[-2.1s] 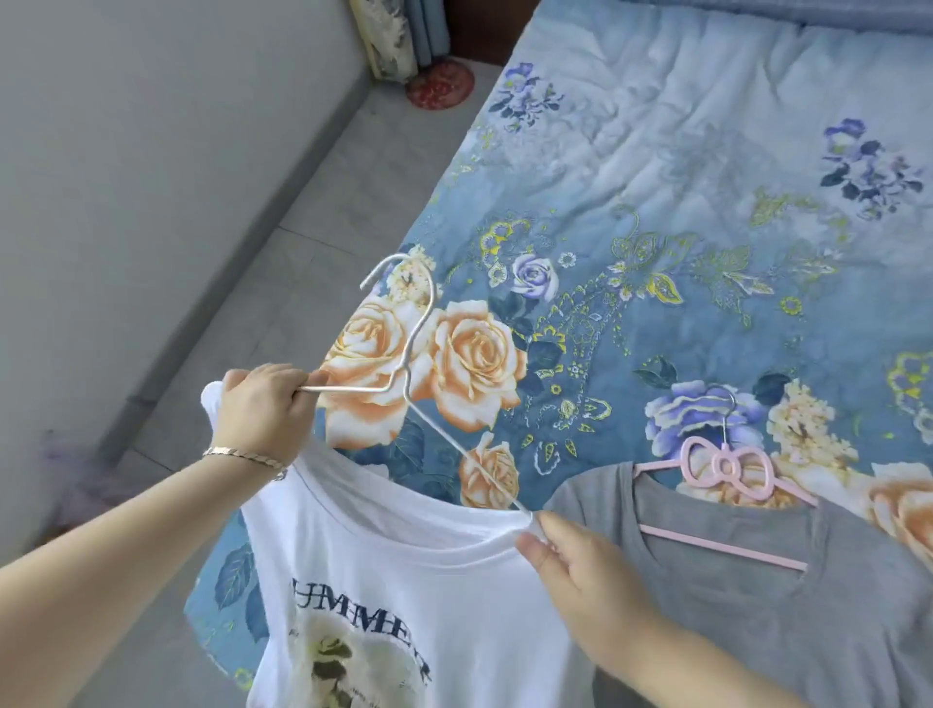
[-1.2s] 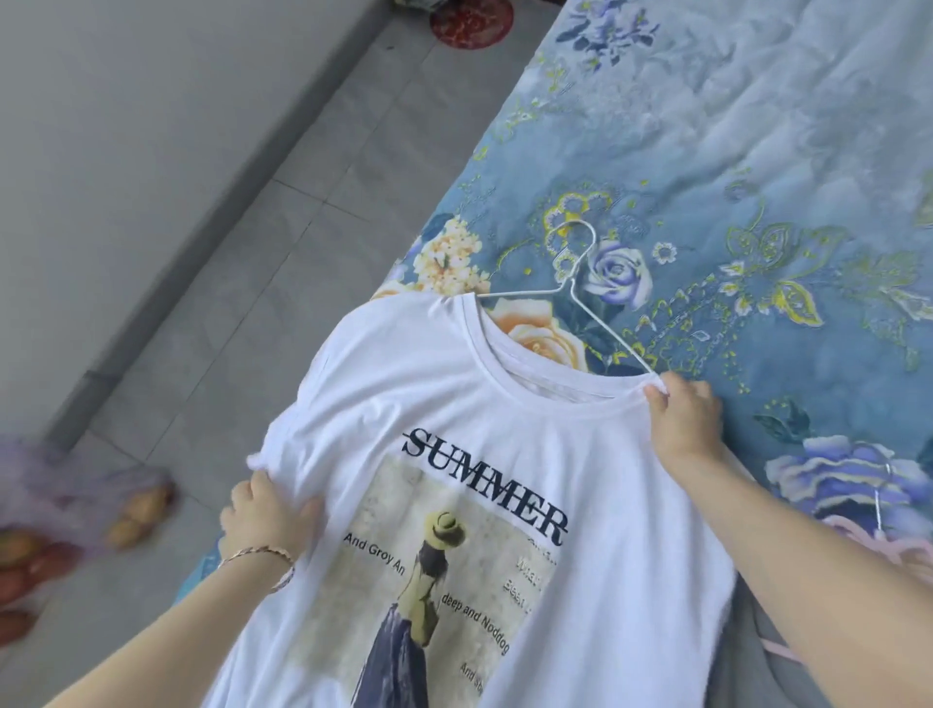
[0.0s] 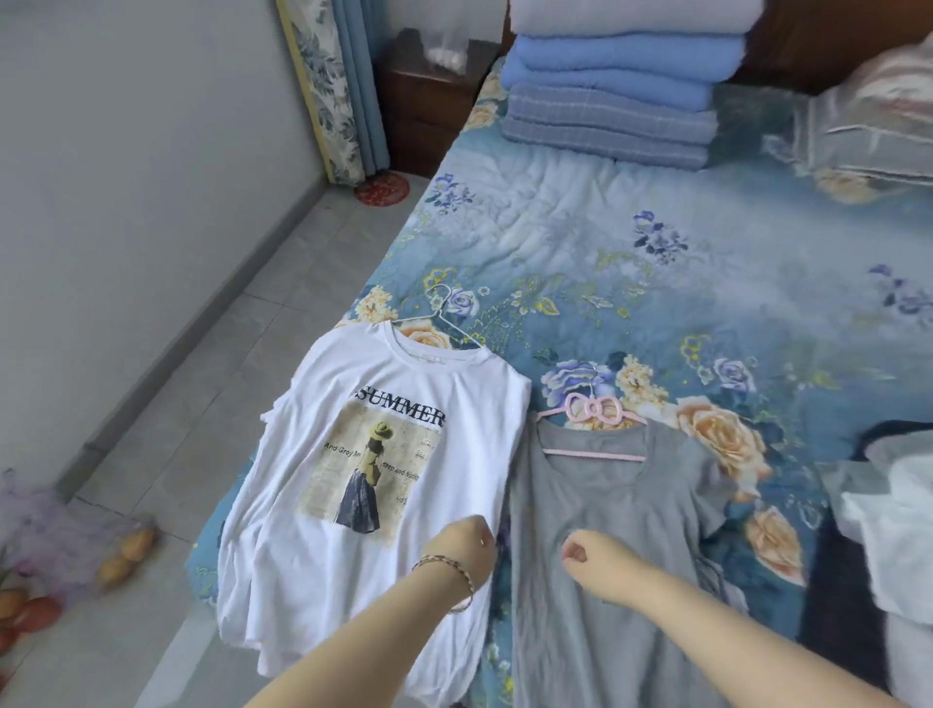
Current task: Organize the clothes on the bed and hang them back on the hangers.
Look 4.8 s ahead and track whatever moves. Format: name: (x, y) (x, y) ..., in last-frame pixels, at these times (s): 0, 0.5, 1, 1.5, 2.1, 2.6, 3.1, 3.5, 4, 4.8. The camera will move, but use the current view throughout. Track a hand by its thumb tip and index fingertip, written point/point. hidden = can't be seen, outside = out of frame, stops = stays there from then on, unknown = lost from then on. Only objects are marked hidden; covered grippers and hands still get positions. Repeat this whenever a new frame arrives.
white T-shirt with red script on hanger: (897, 547) (897, 547) (897, 547) (897, 547) (904, 675) outside outside outside outside (408, 442)
left hand: (478, 536)/(490, 545) outside outside outside outside outside unknown
right hand: (563, 559)/(562, 568) outside outside outside outside outside unknown

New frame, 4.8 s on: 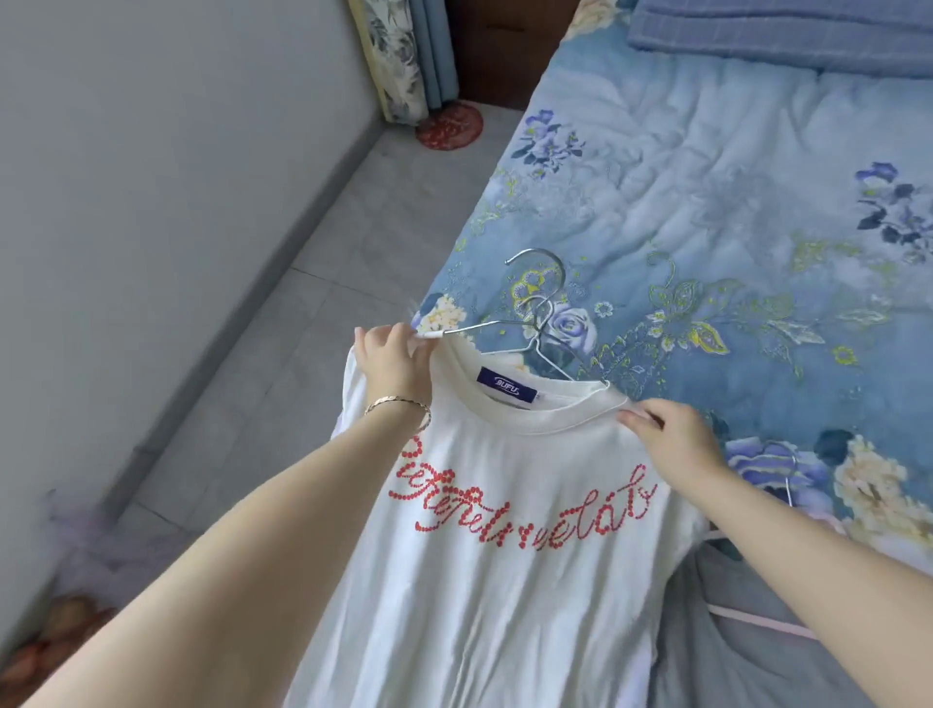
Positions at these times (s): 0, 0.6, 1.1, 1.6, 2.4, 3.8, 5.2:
white T-shirt with red script on hanger: (488, 584) (502, 543) stops
gray T-shirt on pink bow hanger: (744, 657) (744, 657) (744, 657) (744, 657) (744, 657) (744, 657) outside
left hand: (423, 335)/(417, 339) (495, 409)/(499, 411) outside unknown
right hand: (618, 412)/(646, 443) (609, 465)/(604, 454) outside unknown

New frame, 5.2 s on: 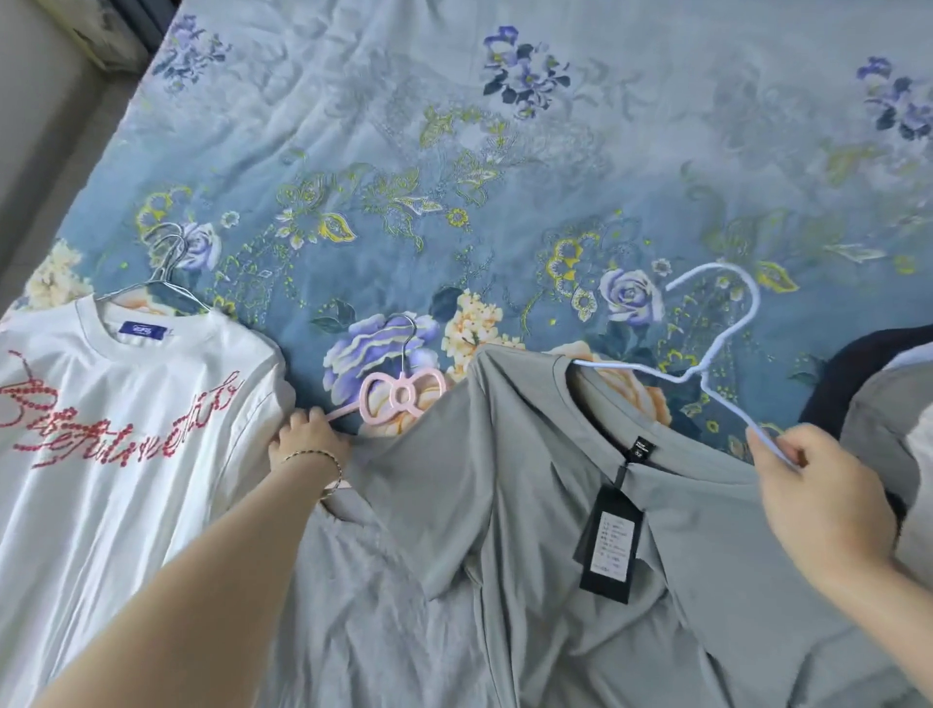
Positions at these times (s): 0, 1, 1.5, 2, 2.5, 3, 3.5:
gray T-shirt on pink bow hanger: (379, 628) outside hidden hidden hidden hidden outside
gray-green T-shirt with black tag on hanger: (641, 613) outside hidden hidden hidden hidden hidden

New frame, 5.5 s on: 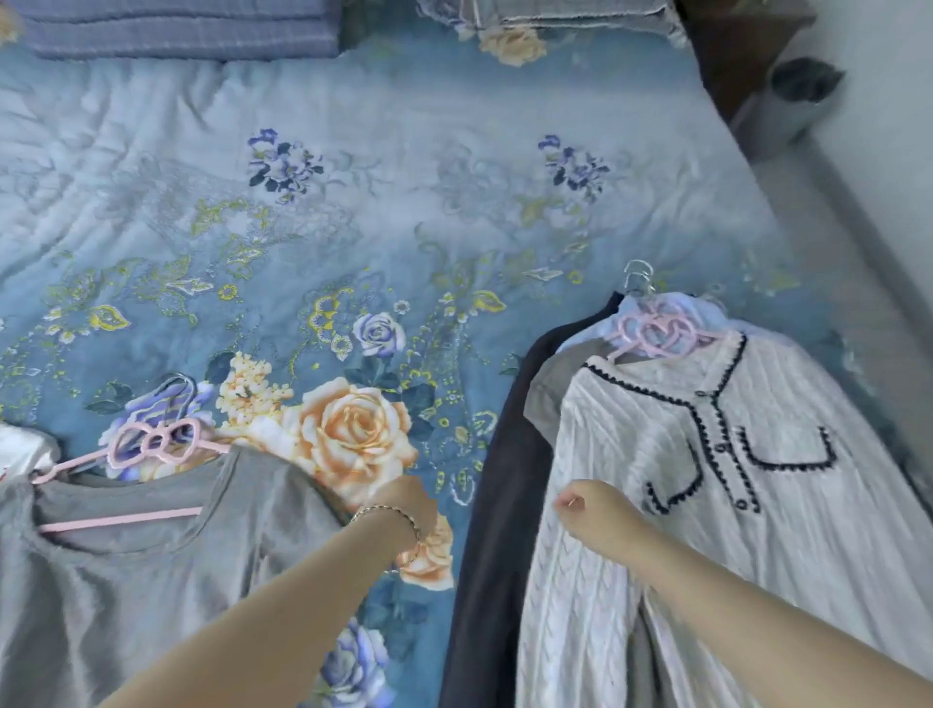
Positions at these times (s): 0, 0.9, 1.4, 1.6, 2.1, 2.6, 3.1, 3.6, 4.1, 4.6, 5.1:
white knit cardigan with black trim on hanger: (714, 526) (662, 514) (746, 529) (787, 593) outside outside outside outside (420, 628) (335, 612) (335, 612)
olive T-shirt on pink heart hanger: (554, 387) (554, 387) (554, 387) (554, 387) (554, 387) (554, 387) (554, 387) (554, 387) (554, 387) (554, 387) (671, 499)
left hand: (421, 487)/(414, 490) (592, 388)/(597, 391) (684, 410)/(641, 385) (737, 444)/(697, 450) unknown
right hand: (560, 503)/(559, 519) (711, 337)/(713, 331) (849, 324)/(853, 336) outside unknown

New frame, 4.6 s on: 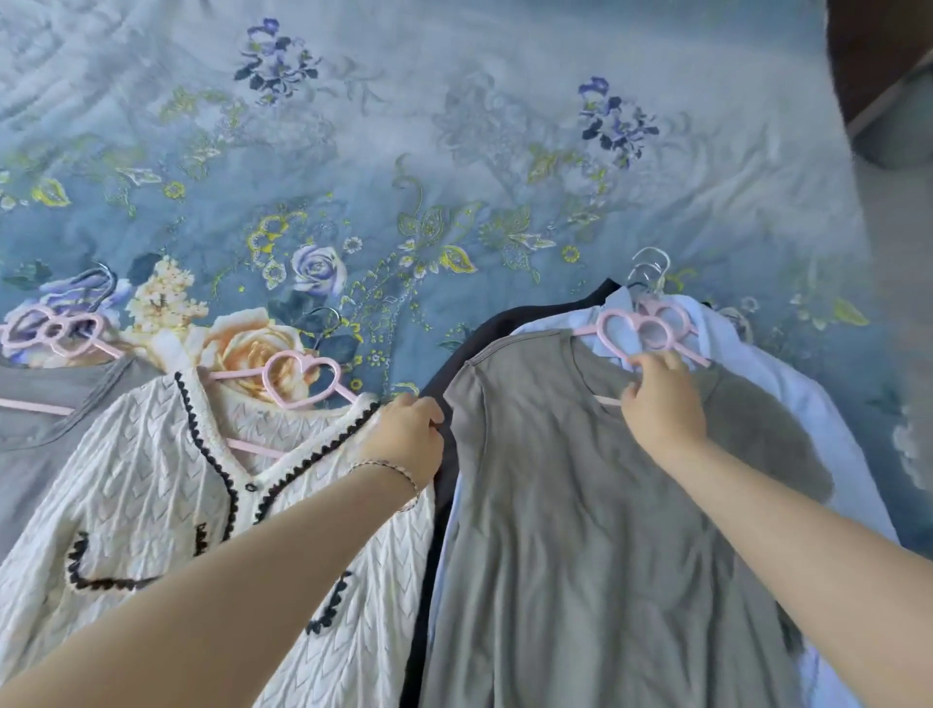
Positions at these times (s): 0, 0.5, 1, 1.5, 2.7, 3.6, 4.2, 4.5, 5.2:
gray T-shirt on pink bow hanger: (36, 438) (36, 438) (36, 438) (36, 438) (36, 438) (54, 534) (14, 553) outside outside
olive T-shirt on pink heart hanger: (612, 540) (581, 543) (656, 592) hidden outside (249, 543) (228, 565) (165, 602) hidden
left hand: (421, 423)/(436, 411) (485, 424)/(500, 418) (546, 423)/(485, 289) unknown
right hand: (634, 384)/(633, 359) (707, 369)/(732, 381) outside unknown

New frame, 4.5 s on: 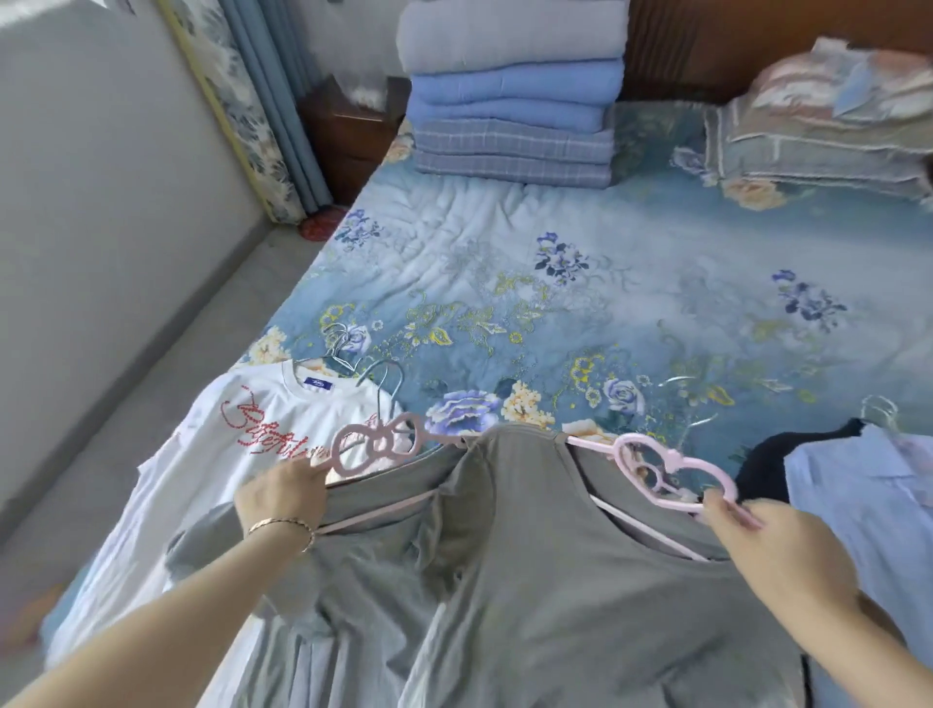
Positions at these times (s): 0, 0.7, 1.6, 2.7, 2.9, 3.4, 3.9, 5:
gray T-shirt on pink bow hanger: (343, 613) outside hidden hidden hidden (369, 594) (423, 496) (598, 485)
gray-green T-shirt with black tag on hanger: hidden hidden hidden hidden outside (406, 456) (440, 431) hidden
olive T-shirt on pink heart hanger: (598, 628) outside hidden hidden outside (500, 631) hidden hidden

